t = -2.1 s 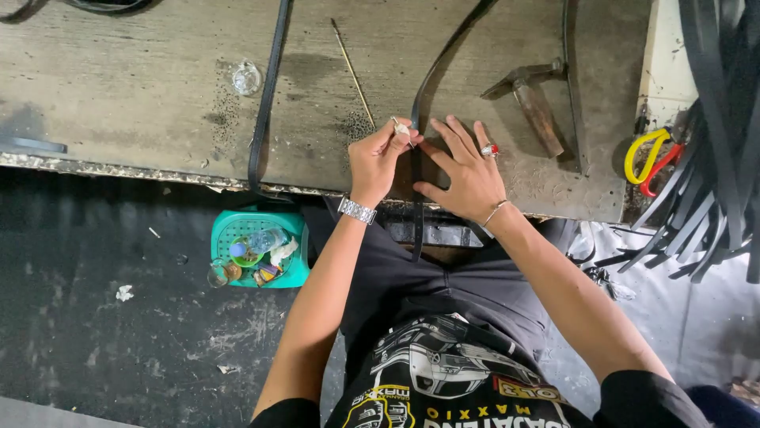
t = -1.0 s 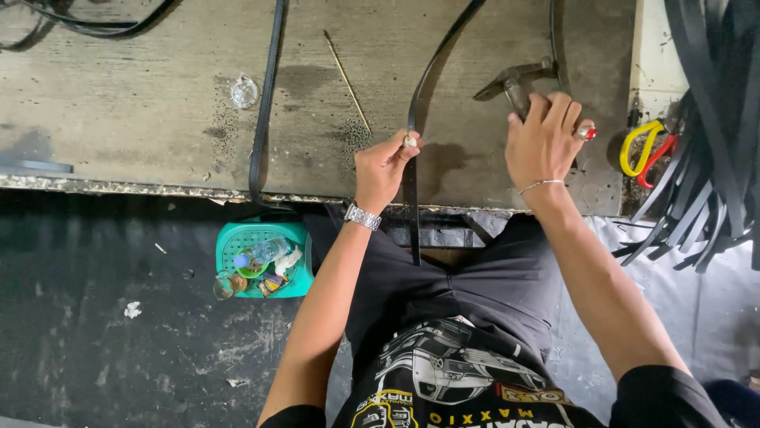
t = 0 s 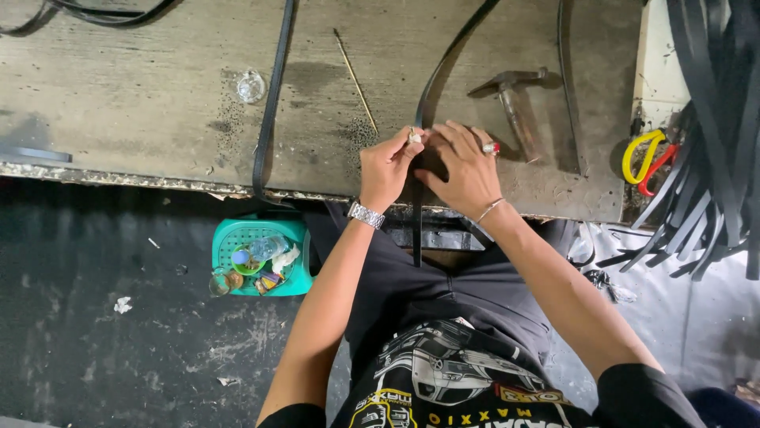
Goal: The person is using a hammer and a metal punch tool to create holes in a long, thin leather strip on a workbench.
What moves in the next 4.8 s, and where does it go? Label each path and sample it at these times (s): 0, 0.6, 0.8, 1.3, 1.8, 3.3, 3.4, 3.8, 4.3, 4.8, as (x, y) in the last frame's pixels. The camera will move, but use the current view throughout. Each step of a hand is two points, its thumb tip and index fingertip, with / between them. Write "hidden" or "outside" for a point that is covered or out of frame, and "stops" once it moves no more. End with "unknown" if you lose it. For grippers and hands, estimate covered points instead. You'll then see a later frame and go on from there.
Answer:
wooden-handled hammer: (514, 109) (514, 109) (514, 109) (514, 109) (498, 108) (514, 109) stops
metal punch with white wrapped grip: (414, 137) (405, 133) (406, 134) (418, 140) (419, 142) (370, 131) (370, 131) (405, 149) (425, 167) (421, 155)
left hand: (423, 144)/(422, 131) (409, 137)/(413, 128) (412, 138)/(414, 128) (427, 146)/(426, 132) (427, 147)/(426, 134) (363, 130)/(374, 120) (362, 129)/(373, 121) (423, 153)/(415, 147) (440, 168)/(430, 166) (432, 159)/(423, 158)
right hand: (413, 170)/(430, 139) (415, 174)/(427, 147) (415, 174)/(428, 149) (447, 150)/(456, 125) (488, 127)/(511, 118) (410, 181)/(421, 142) (411, 181)/(421, 141) (415, 179)/(422, 139) (407, 109)/(412, 127) (436, 164)/(426, 135)

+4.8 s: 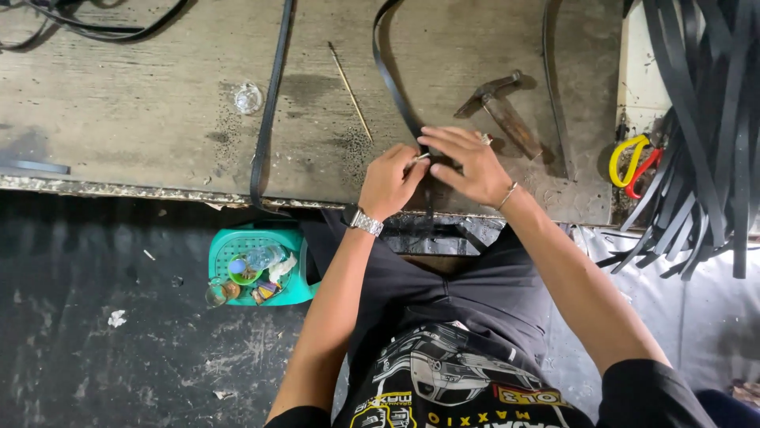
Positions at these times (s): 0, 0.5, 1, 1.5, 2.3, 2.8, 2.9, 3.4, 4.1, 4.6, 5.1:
wooden-handled hammer: (505, 114) (505, 114) (505, 114) (505, 114) (505, 114) (505, 114) (505, 114) (505, 114) (505, 114) (500, 113) (490, 138)
metal punch with white wrapped grip: (416, 159) (384, 141) (385, 141) (385, 141) (410, 138) (411, 138) (411, 138) (412, 138) (420, 149) stops
left hand: (426, 164)/(418, 163) (386, 141)/(399, 130) (389, 140)/(393, 131) (389, 138)/(390, 129) (407, 138)/(414, 127) (409, 139)/(417, 128) (410, 139)/(418, 128) (409, 140)/(417, 129) (426, 153)/(428, 141) stops
right hand: (431, 167)/(420, 139) (410, 184)/(411, 152) (398, 177)/(404, 148) (414, 181)/(415, 148) (414, 183)/(426, 144) (416, 183)/(426, 143) (417, 183)/(427, 144) (416, 182)/(426, 144) (432, 163)/(440, 125) (495, 127)/(514, 142) (494, 166)/(502, 174)

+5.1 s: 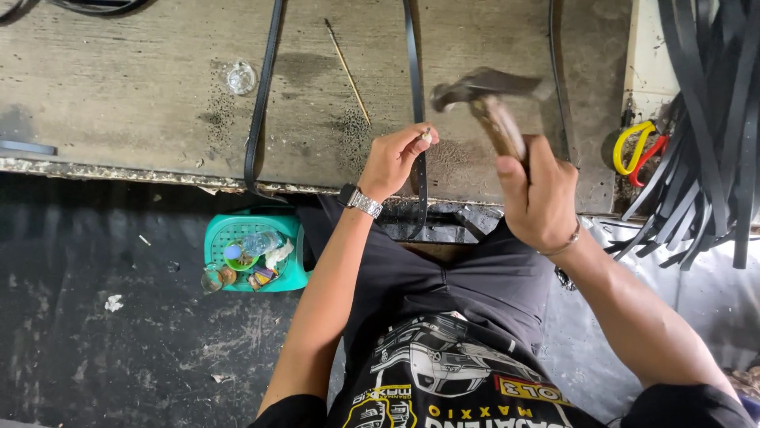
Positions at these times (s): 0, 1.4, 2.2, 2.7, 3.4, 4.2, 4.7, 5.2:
wooden-handled hammer: (499, 124) (515, 107) (515, 107) (518, 103) (516, 95) stops
metal punch with white wrapped grip: (425, 137) (403, 123) (411, 124) (419, 127) (419, 128) (410, 124) (411, 126) (422, 129)
left hand: (432, 139)/(438, 130) (399, 123)/(407, 113) (411, 124)/(415, 112) (427, 130)/(427, 112) (424, 133)/(427, 122) (410, 125)/(418, 116) (410, 125)/(418, 116) (427, 133)/(430, 120)
right hand: (502, 153)/(510, 162) (415, 178)/(424, 129) (415, 176)/(426, 132) (517, 123)/(544, 117) (469, 129)/(477, 105) (417, 167)/(422, 129) (418, 168)/(425, 132) (438, 147)/(447, 111)

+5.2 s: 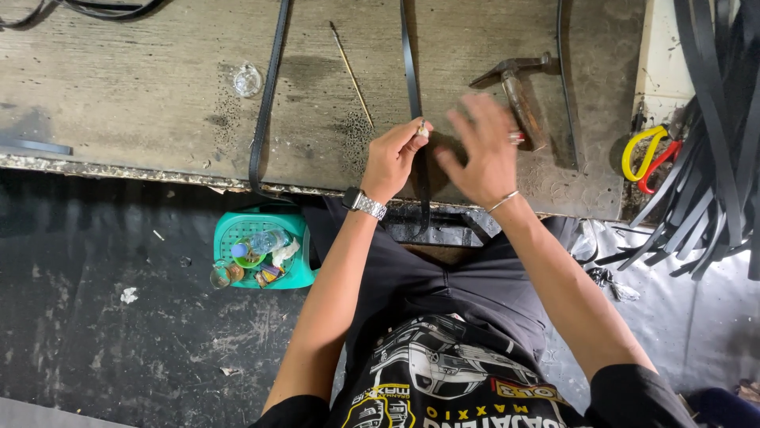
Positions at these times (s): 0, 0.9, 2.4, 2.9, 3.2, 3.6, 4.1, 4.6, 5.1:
wooden-handled hammer: (518, 97) (464, 126) (509, 107) stops
metal punch with white wrapped grip: (423, 131) (418, 134) (374, 114) (342, 143) (378, 145) (390, 128) (386, 123) (347, 124) (342, 126)
long black leather strip: (414, 105) (414, 105) (414, 105) (414, 105) (414, 105) (401, 108) (402, 106) (373, 101) (368, 106)
left hand: (428, 135)/(431, 122) (429, 136)/(431, 120) (360, 109)/(376, 103) (341, 139)/(353, 136) (397, 143)/(393, 146) (410, 132)/(395, 139) (404, 123)/(387, 143) (374, 110)/(366, 131) (365, 118)/(365, 128)
right hand: (439, 149)/(448, 113) (465, 154)/(498, 171) (416, 159)/(420, 124) (434, 146)/(421, 127) (422, 153)/(414, 129) (411, 164)/(414, 131) (411, 164)/(410, 131) (410, 194)/(401, 156) (386, 190)/(378, 153)

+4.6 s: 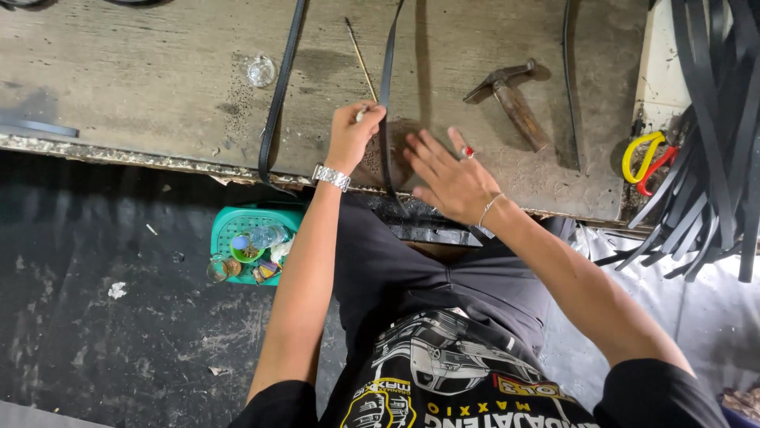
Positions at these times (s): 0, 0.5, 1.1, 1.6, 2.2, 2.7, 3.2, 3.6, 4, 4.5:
metal punch with white wrapped grip: (360, 115) (353, 118) (356, 122) (360, 123) (391, 134) (422, 125) (440, 128) (451, 147) stops
long black leather strip: (385, 95) (379, 101) (381, 102) (384, 103) (424, 102) (456, 102) (487, 87) (471, 68) (433, 109) (332, 222)
left hand: (383, 105)/(375, 126) (373, 114)/(373, 123) (377, 114)/(378, 127) (380, 117)/(379, 130) (418, 129)/(419, 141) (448, 121)/(447, 134) (443, 132)/(453, 106) (439, 80)/(476, 83) (429, 95)/(455, 112) (338, 321)/(308, 282)
right hand: (415, 189)/(407, 153) (392, 184)/(385, 148) (413, 183)/(402, 156) (430, 205)/(429, 171) (443, 206)/(439, 184) (452, 184)/(439, 180) (496, 188)/(479, 176) (492, 202)/(478, 194) (527, 193)/(527, 193) (604, 142)/(587, 130)

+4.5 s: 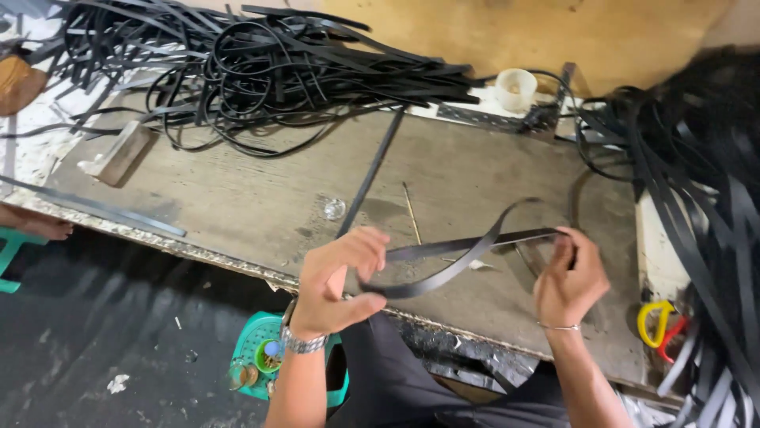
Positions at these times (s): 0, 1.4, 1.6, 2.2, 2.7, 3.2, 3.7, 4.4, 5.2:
metal punch with white wrapped grip: (477, 264) (477, 264) (477, 264) (465, 217) (470, 210) (459, 223) (442, 241) stops
left hand: (393, 299)/(374, 278) (439, 249)/(444, 241) (443, 250)/(448, 236) (452, 227)/(459, 215) (455, 220)/(459, 209) (445, 229)/(444, 220) (437, 258)/(440, 249) (448, 257)/(447, 241) (446, 254)/(440, 252)
right hand: (569, 240)/(556, 231) (512, 272)/(515, 259) (512, 275)/(523, 258) (518, 261)/(524, 247) (523, 259)/(528, 246) (463, 255)/(470, 242) (459, 248)/(457, 250) stops

